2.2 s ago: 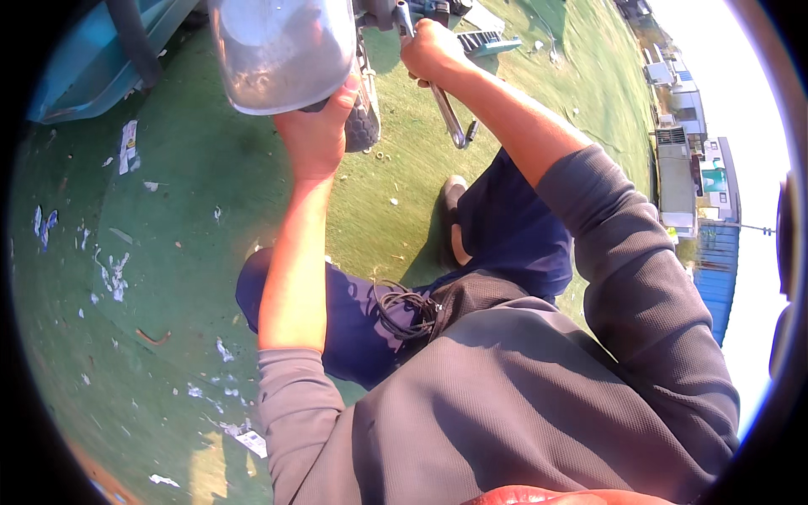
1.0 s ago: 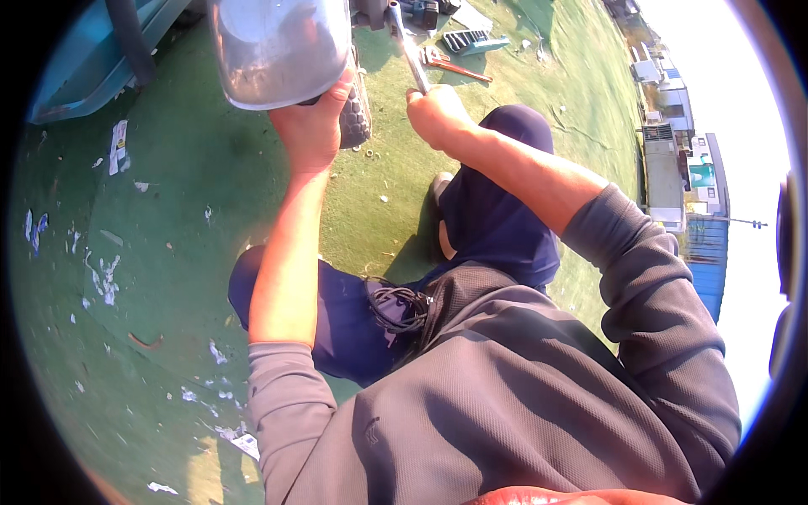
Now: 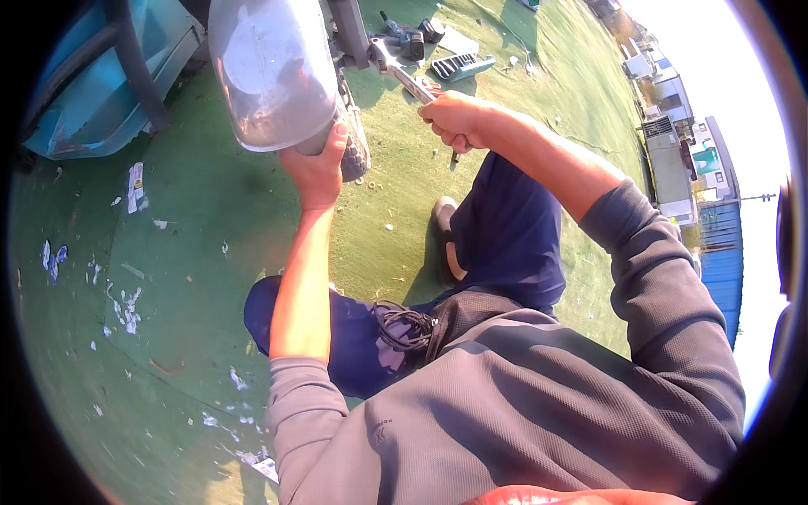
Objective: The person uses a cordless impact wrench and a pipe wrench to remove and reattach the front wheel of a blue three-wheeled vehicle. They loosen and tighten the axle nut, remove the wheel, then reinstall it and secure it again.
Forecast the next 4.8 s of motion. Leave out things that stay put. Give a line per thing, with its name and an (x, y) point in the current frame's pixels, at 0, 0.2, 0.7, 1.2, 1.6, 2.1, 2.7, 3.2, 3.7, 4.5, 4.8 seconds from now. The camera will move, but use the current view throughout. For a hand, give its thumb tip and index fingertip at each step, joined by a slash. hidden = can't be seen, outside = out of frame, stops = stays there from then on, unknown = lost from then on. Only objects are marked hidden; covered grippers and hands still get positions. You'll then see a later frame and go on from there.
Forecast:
silver adjustable wrench: (419, 91) (452, 103) (449, 171) (416, 131) (424, 118) (436, 123) (428, 126) stops
front wheel with silver fender and fork: (309, 69) (310, 73) (314, 67) (301, 77) (297, 80) (295, 82) (284, 94) (285, 93) (298, 81) stops
left hand: (341, 127)/(310, 105) (339, 123)/(302, 98) (325, 136)/(273, 112) (300, 157)/(259, 138) (308, 154)/(259, 148) (299, 159)/(261, 149) (355, 170)/(297, 144) (364, 172)/(319, 145) (363, 173)/(315, 143) (364, 169)/(323, 139) unknown
right hand: (425, 116)/(431, 126) (460, 128)/(468, 139) (464, 186)/(473, 189) (431, 139)/(428, 139) (431, 121)/(427, 121) (438, 121)/(436, 119) (365, 141)/(369, 141) (374, 148)/(372, 144) (384, 151)/(383, 148) (386, 163)/(368, 135) (383, 166)/(364, 134)

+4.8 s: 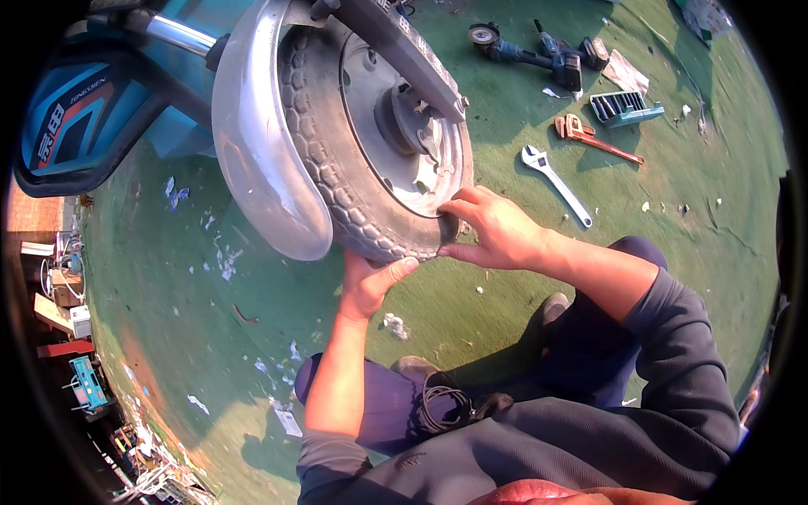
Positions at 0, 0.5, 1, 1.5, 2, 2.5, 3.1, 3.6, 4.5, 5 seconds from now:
front wheel with silver fender and fork: (372, 136) (372, 138) (371, 138) (371, 139) (371, 140) (371, 139) (369, 140) (368, 141) (383, 138) (431, 131)

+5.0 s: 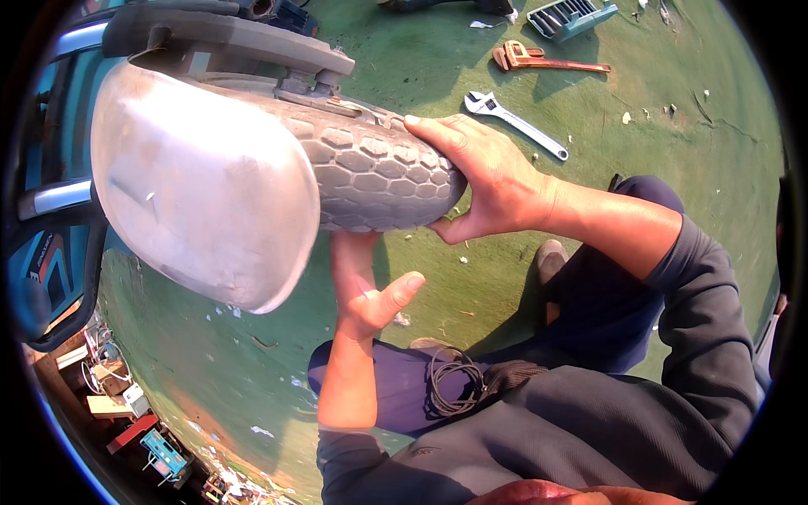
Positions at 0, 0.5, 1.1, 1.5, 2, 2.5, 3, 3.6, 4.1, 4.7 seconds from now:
front wheel with silver fender and fork: (303, 158) (307, 127) (317, 109) (303, 145) (307, 138) (319, 117) (333, 105) (327, 97) (299, 79) (306, 72)
left hand: (423, 279)/(360, 188) (418, 241)/(348, 178) (435, 139)/(371, 123) (435, 174)/(382, 149) (425, 156)/(365, 132) (404, 158)/(318, 140) (407, 127)/(324, 112) (450, 122)/(394, 101) (316, 169)/(306, 182) (213, 151)/(219, 167)
right hand: (442, 210)/(412, 119) (408, 220)/(397, 105) (375, 83)/(370, 90) (373, 121)/(375, 119) (328, 62)/(331, 67) (326, 51)/(339, 41) (528, 67)/(529, 61) (478, 57)/(491, 63) (470, 48)/(450, 34) (481, 78)/(489, 74)

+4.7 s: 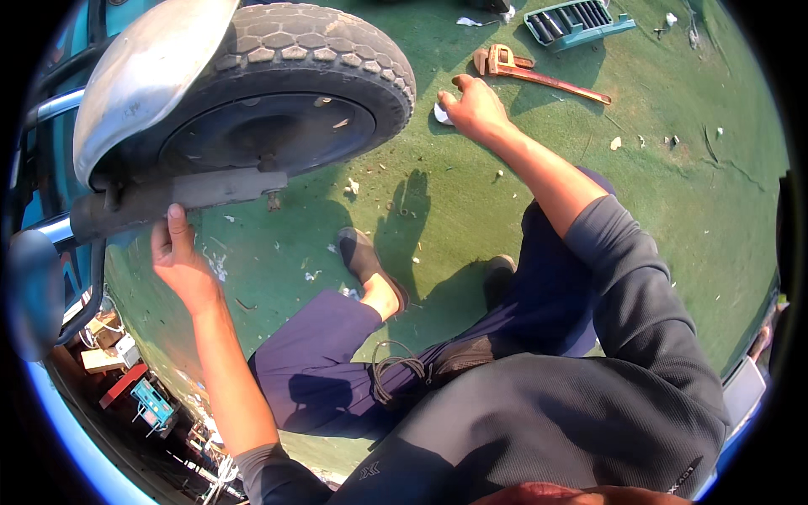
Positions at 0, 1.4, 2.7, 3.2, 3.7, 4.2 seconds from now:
orange pipe wrench: (538, 77) (342, 200) (475, 196) (522, 179) (535, 163) (528, 159)
front wheel with silver fender and fork: (259, 101) (246, 108) (240, 114) (244, 99) (248, 98) (258, 132)
left hand: (178, 203)/(187, 204) (192, 163)/(190, 160) (382, 116)/(317, 105) outside/(289, 49) (350, 12)/(290, 58) (355, 139)/(288, 129)
right hand: (453, 90)/(466, 83) (384, 226)/(402, 187) (448, 221)/(475, 194) (489, 194)/(506, 180) (495, 172)/(515, 161) (490, 169)/(510, 162)

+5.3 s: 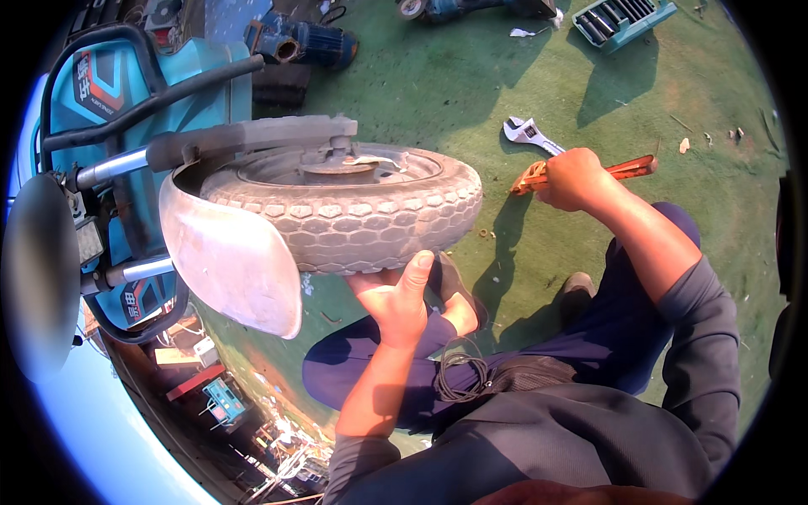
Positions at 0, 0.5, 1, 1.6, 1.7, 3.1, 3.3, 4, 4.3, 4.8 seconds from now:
orange pipe wrench: (581, 175) (580, 165) (482, 131) (394, 142) (399, 101) (418, 83) (387, 153) (427, 84) (395, 144) (392, 148)
front wheel with silver fender and fork: (335, 205) (336, 207) (335, 222) (327, 226) (326, 229) (326, 233) (322, 233) (347, 239) (339, 238) (330, 238)
left hand: (428, 254)/(351, 221) (379, 279)/(337, 242) (193, 305)/(193, 267) (200, 300)/(193, 266) (201, 303)/(198, 270) (209, 305)/(215, 266) stops
right hand: (546, 196)/(564, 187) (567, 173)/(571, 169) (483, 147)/(505, 154) (401, 156)/(418, 160) (408, 122)/(435, 141) (410, 120)/(438, 146) (407, 160)/(432, 166) (427, 87)/(452, 132) (404, 155)/(441, 173) (412, 181)/(445, 186)

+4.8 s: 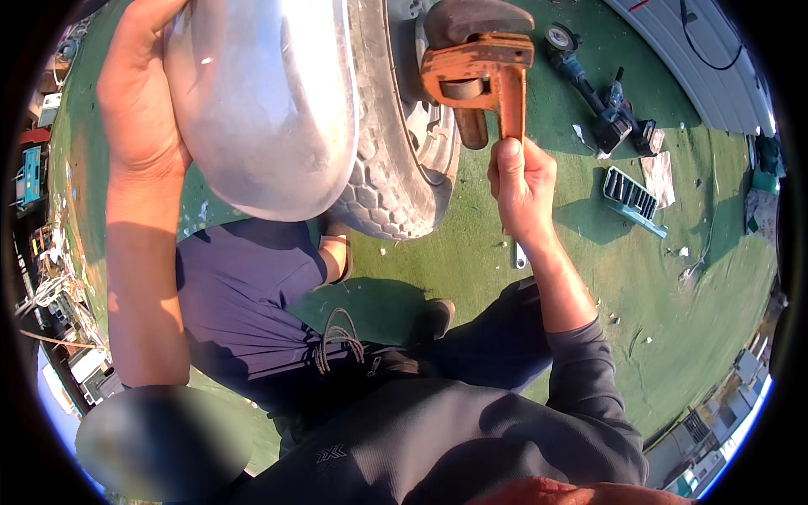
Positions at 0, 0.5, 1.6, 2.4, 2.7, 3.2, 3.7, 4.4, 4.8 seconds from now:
orange pipe wrench: (509, 111) (575, 116) (548, 219) (539, 258) (534, 248) (530, 244) (533, 243) (531, 239) (526, 236)
front wheel with silver fender and fork: (347, 95) (351, 107) (404, 99) (438, 92) (448, 92) (455, 97) stops
left hand: (159, 1)/outside (146, 12)/outside outside unknown
right hand: (502, 152)/(494, 176) (560, 135)/(530, 155) (547, 188)/(548, 194) (552, 217)/(549, 227) (547, 210)/(539, 220) (540, 205)/(531, 215) (545, 205)/(536, 216) (542, 202)/(532, 213) (526, 200)/(519, 216)

